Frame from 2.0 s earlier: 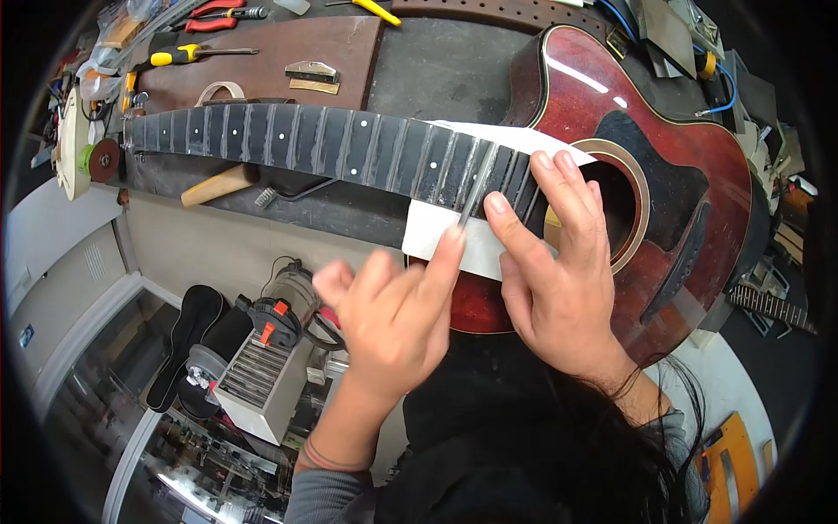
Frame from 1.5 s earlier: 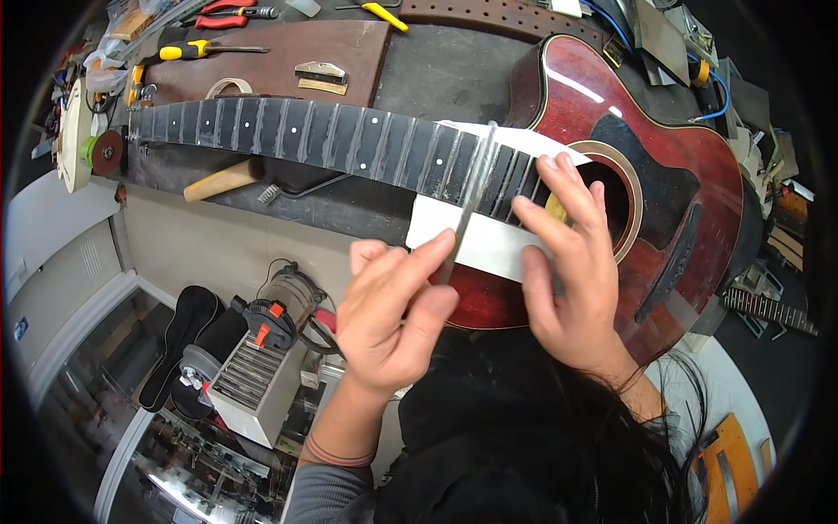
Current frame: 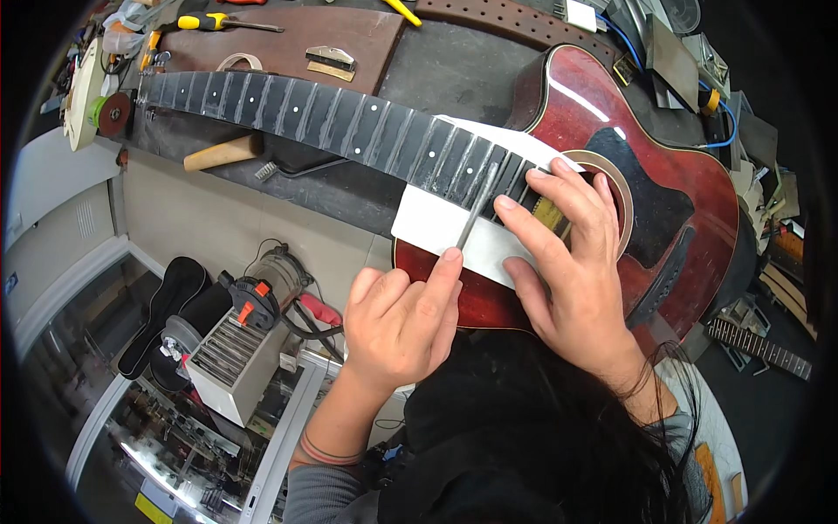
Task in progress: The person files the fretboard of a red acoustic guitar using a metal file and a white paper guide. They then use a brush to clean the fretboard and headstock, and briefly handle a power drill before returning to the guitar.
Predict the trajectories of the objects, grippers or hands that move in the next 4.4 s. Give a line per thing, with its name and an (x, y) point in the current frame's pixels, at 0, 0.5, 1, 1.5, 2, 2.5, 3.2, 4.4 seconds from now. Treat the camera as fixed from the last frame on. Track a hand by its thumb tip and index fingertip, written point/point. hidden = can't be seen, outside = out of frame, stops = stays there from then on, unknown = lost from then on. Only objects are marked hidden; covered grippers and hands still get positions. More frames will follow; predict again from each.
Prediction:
slim metal file with yellow-black handle: (465, 233) (468, 212) (484, 172) (454, 236) (478, 184) (471, 204) (472, 202) (342, 228)
left hand: (440, 283)/(451, 248) (436, 273)/(457, 226) (455, 243)/(475, 185) (430, 294)/(447, 242) (442, 250)/(467, 196) (440, 262)/(460, 215) (442, 268)/(462, 215) (309, 275)/(351, 217)

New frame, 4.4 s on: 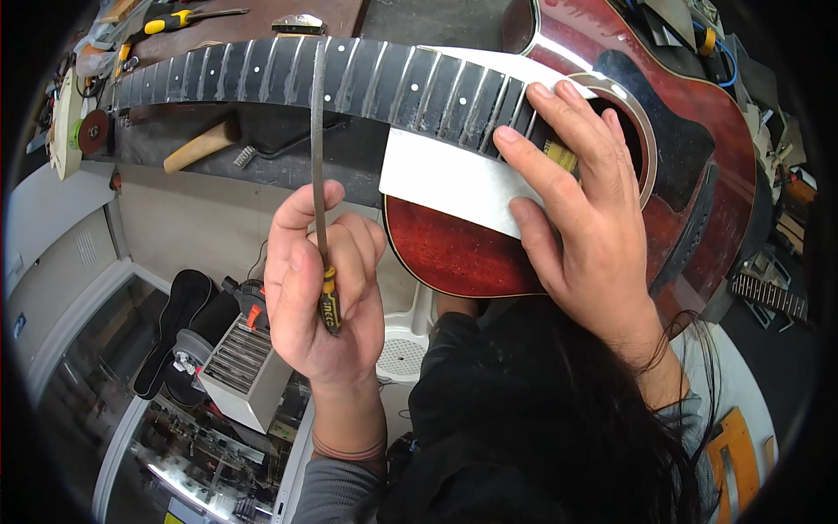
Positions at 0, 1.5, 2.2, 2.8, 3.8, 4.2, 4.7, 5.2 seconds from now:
slim metal file with yellow-black handle: (318, 187) (448, 210) (453, 203) (478, 127) (485, 107) (471, 151) (449, 209) (470, 148)
left hand: (283, 248)/(330, 176) (424, 269)/(441, 212) (429, 266)/(446, 213) (449, 204)/(470, 148) (453, 180)/(481, 134) (440, 223)/(461, 164) (417, 277)/(440, 225) (434, 231)/(460, 172)
right hand: (536, 198)/(504, 134) (535, 217)/(502, 146) (530, 219)/(500, 145) (527, 220)/(499, 144) (523, 221)/(502, 143) (528, 220)/(499, 146) (529, 217)/(505, 144) (525, 213)/(505, 141)

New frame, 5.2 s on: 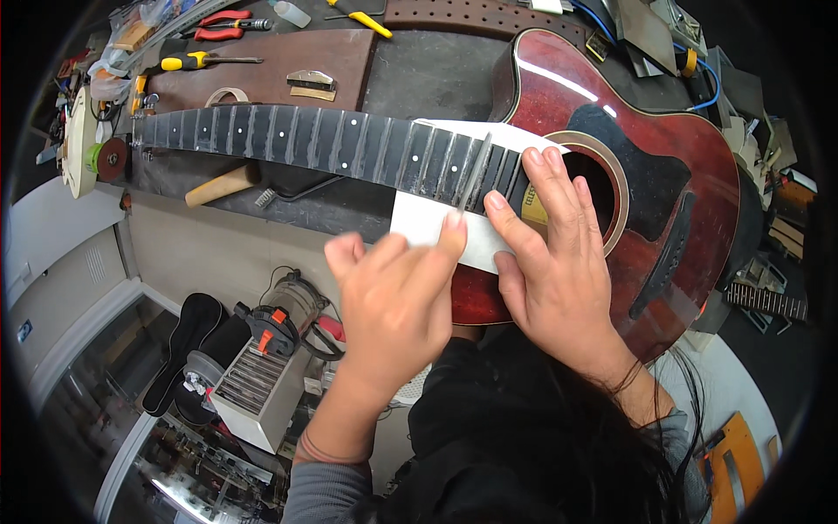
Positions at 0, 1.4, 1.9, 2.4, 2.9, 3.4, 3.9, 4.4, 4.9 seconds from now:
slim metal file with yellow-black handle: (463, 199) (440, 225) (473, 224) (466, 242) (475, 212) (481, 188) (473, 217) (485, 169) (464, 238)
left hand: (435, 270)/(455, 221) (436, 268)/(427, 247) (460, 274)/(462, 237) (447, 296)/(458, 247) (454, 280)/(465, 223) (459, 260)/(471, 203) (451, 276)/(464, 232) (462, 248)/(478, 189) (444, 301)/(456, 243)
right hand: (513, 251)/(492, 195) (528, 238)/(516, 169) (520, 250)/(490, 195) (523, 252)/(498, 195) (520, 253)/(494, 195) (517, 256)/(496, 196) (515, 260)/(522, 169) (515, 260)/(521, 170) unknown

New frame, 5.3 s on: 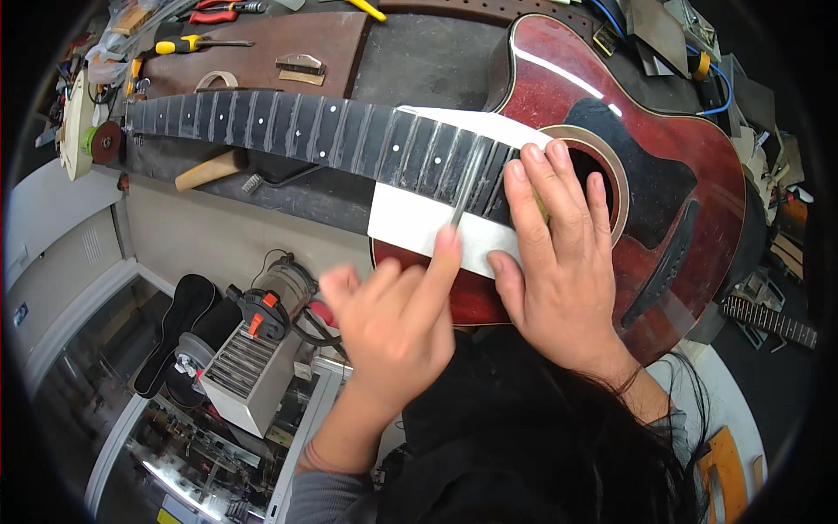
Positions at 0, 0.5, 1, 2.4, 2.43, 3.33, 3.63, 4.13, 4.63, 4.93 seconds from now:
slim metal file with yellow-black handle: (458, 212) (470, 189) (453, 229) (455, 226) (461, 205) (436, 227) (452, 231) (472, 180) (450, 246) (463, 213)
left hand: (430, 282)/(447, 228) (441, 263)/(460, 203) (427, 295)/(442, 239) (431, 289)/(448, 248) (437, 269)/(456, 226) (420, 271)/(415, 235) (432, 277)/(435, 240) (449, 254)/(462, 208) (432, 288)/(445, 248) (442, 271)/(456, 222)

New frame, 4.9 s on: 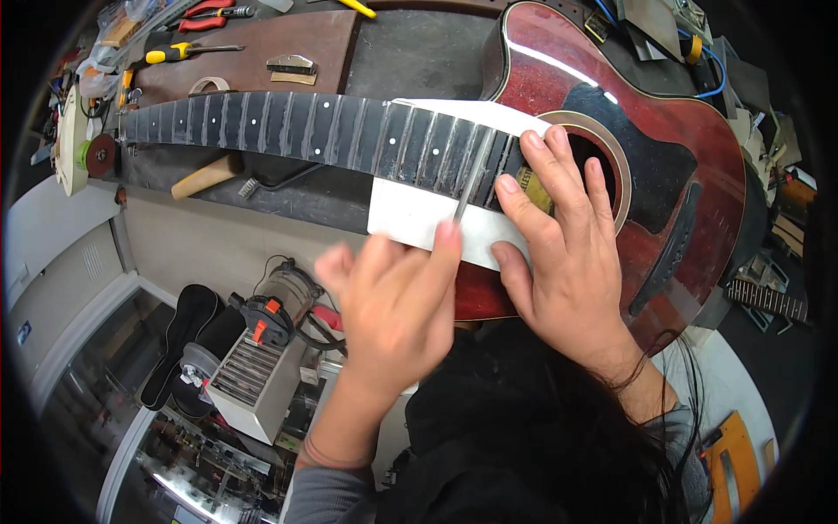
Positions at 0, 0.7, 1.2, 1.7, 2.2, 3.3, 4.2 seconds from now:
slim metal file with yellow-black handle: (461, 207) (469, 176) (449, 234) (472, 162) (469, 171) (467, 239) (489, 154)
left hand: (443, 268)/(454, 217) (449, 243)/(461, 210) (436, 285)/(446, 240) (448, 248)/(462, 200) (454, 232)/(466, 193) (449, 287)/(462, 237) (464, 236)/(477, 200)

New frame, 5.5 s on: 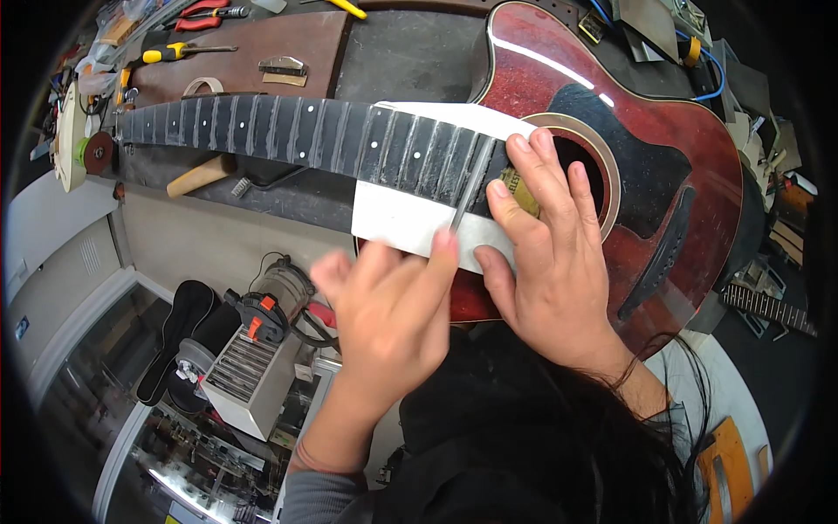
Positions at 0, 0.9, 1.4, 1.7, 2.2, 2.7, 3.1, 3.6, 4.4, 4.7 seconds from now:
slim metal file with yellow-black handle: (458, 215) (454, 157) (457, 229) (458, 227) (461, 208) (474, 172) (474, 172) (447, 248) (468, 186) (450, 233)
left hand: (439, 274)/(452, 237) (447, 228)/(441, 178) (441, 274)/(439, 247) (442, 270)/(443, 238) (437, 265)/(445, 216) (449, 258)/(457, 195) (450, 253)/(458, 198) (435, 293)/(441, 243) (442, 272)/(453, 210) (432, 292)/(443, 241)
right hand: (493, 251)/(497, 186) (495, 247)/(500, 185) (495, 246)/(495, 174) (500, 249)/(475, 180) (498, 249)/(479, 173) (496, 246)/(488, 185) stops

